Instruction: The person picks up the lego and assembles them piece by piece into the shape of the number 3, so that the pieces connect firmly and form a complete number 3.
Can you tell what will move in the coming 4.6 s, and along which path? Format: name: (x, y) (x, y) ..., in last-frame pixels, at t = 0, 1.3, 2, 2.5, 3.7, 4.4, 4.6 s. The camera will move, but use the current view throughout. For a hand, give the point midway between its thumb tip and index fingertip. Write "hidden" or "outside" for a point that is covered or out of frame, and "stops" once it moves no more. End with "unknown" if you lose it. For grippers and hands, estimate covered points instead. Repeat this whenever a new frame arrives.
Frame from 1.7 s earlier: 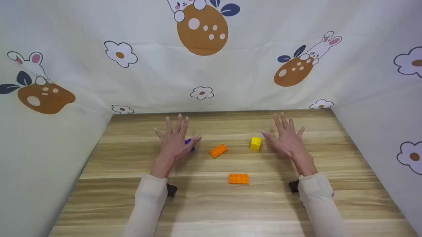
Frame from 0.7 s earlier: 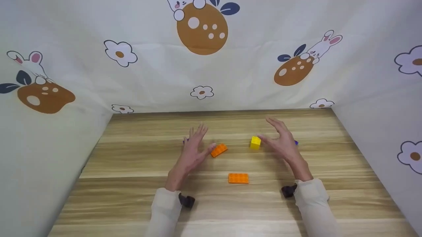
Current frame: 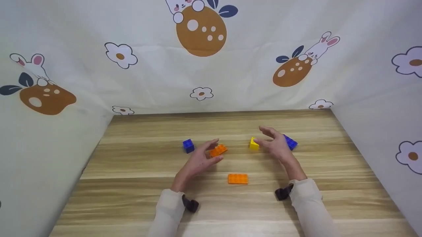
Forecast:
yellow square lego brick: (254, 144) (255, 143) (252, 143) (250, 142) (244, 167) (244, 173) (244, 173)
left hand: (219, 150) (233, 177) stops
right hand: (255, 135) (254, 143) (252, 143) (249, 141) (244, 168) (242, 175) (243, 176)

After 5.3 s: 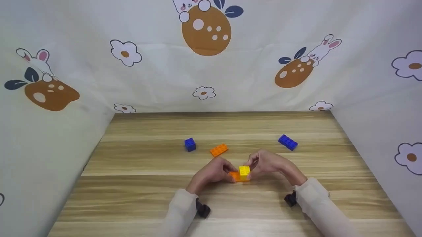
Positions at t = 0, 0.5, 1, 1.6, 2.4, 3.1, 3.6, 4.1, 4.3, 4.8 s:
right hand: (246, 176) (246, 176) (245, 167) (267, 139) (290, 134) (291, 140) (288, 143) (289, 144) (289, 144) (285, 141)

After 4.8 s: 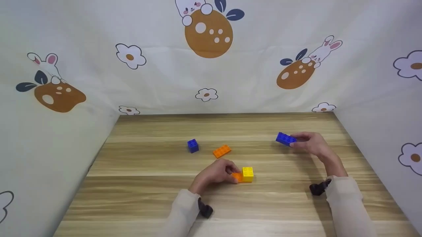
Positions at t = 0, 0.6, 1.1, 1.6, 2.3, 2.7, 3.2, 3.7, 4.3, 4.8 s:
long blue lego brick: (286, 139) (276, 138) (264, 145) (252, 154) (244, 166) stops
right hand: (288, 142) (279, 142) (266, 148) (256, 157) (247, 169) (245, 171) stops

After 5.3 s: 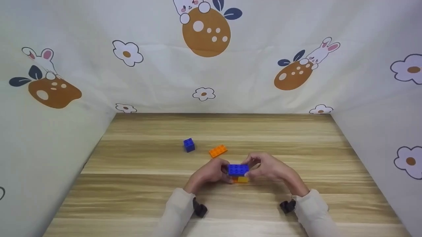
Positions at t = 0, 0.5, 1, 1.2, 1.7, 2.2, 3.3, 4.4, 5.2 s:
small blue square lego brick: (189, 145) (189, 145) (189, 145) (189, 145) (189, 145) (189, 144) (201, 135) (232, 146) (242, 159)
left hand: (231, 180) (215, 161) (194, 143) (187, 138) (185, 142) (186, 146) (197, 137) (228, 147) (239, 159)

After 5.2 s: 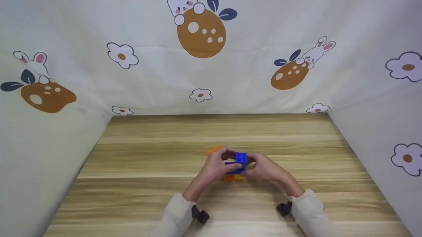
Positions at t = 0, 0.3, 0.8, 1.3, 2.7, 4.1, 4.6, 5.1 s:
left hand: (237, 160) (236, 163) (238, 164) (239, 165) (225, 156) (210, 156) stops

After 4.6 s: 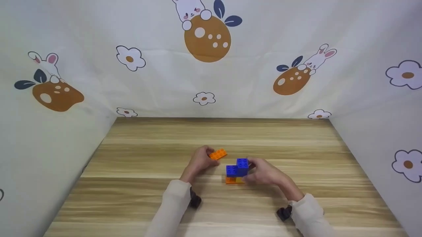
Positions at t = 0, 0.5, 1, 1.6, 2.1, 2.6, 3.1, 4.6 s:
flat orange lego plate: (218, 155) (219, 154) (220, 155) (219, 155) (228, 153) (234, 158) (237, 160) (239, 161)
left hand: (214, 159) (214, 160) (215, 160) (214, 158) (222, 157) (228, 160) (231, 163) (234, 162)

